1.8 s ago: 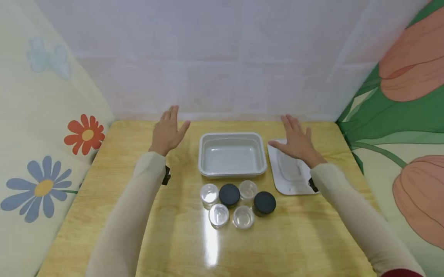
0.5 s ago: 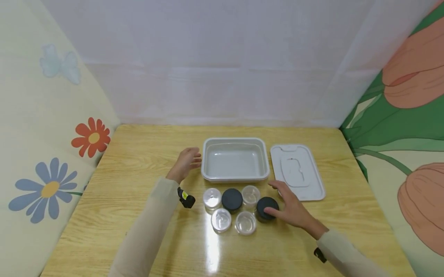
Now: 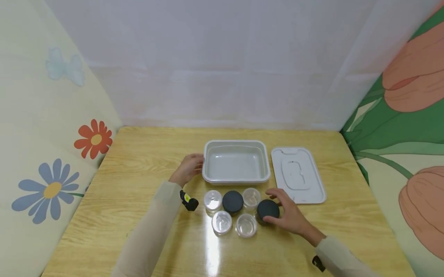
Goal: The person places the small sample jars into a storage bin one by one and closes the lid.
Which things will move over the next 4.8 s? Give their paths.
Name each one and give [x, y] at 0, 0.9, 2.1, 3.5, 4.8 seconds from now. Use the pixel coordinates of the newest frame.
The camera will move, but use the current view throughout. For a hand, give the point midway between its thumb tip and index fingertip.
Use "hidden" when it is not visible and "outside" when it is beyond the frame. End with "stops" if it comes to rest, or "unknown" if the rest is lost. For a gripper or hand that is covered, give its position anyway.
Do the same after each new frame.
small black jar: [268, 212] [268, 212] [275, 189] [253, 159] [222, 151]
right hand: [257, 205] [255, 212] [264, 188] [242, 157] [211, 151]

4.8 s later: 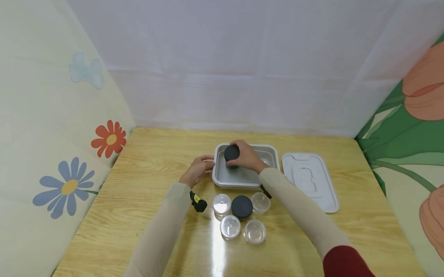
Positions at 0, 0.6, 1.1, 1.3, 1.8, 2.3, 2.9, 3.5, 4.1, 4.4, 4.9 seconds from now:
right hand: [221, 154] [217, 157] [216, 158] [218, 157] [235, 155] [251, 167] [261, 191] [260, 201] [254, 203] [253, 202] [256, 201]

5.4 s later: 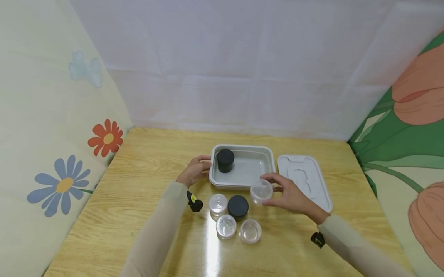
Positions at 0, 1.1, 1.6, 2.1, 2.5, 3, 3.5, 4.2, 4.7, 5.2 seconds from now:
small clear plastic jar: [262, 192] [239, 168] [230, 172] [225, 173] stops
right hand: [254, 191] [232, 167] [223, 171] [219, 172] [216, 173] [216, 173] [219, 171] [233, 173] [245, 190] [244, 216]

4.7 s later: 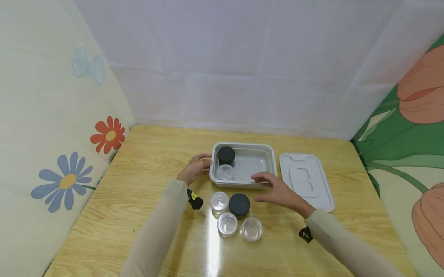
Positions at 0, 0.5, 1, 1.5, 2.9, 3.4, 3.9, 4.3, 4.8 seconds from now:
small clear plastic jar: [252, 229] [252, 229] [252, 229] [252, 229] [263, 189] [259, 172] [253, 164] [250, 158] [244, 159]
right hand: [246, 188] [245, 214] [244, 228] [243, 231] [254, 188] [250, 170] [243, 161] [241, 155] [234, 156]

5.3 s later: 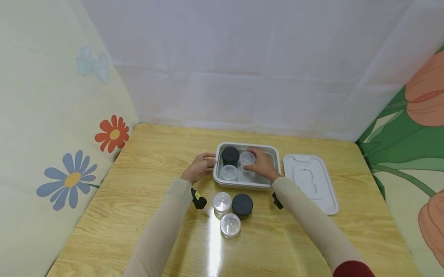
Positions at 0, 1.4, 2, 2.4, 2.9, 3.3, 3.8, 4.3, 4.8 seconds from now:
small black jar: [242, 205] [242, 205] [242, 205] [242, 205] [241, 205] [243, 199] [248, 185] [255, 167] [251, 169]
right hand: [238, 158] [238, 183] [233, 198] [232, 204] [231, 206] [233, 199] [239, 182] [245, 164] [242, 165]

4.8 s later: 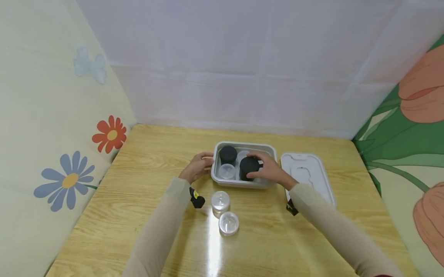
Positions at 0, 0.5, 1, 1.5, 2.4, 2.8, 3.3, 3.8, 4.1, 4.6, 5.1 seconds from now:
small clear plastic jar: [229, 224] [229, 224] [229, 224] [229, 224] [229, 224] [229, 224] [229, 224] [229, 224] [231, 223] [242, 207] [255, 183]
right hand: [240, 164] [236, 168] [235, 169] [235, 169] [236, 179] [229, 201] [222, 220] [221, 224] [222, 222] [234, 205] [247, 181]

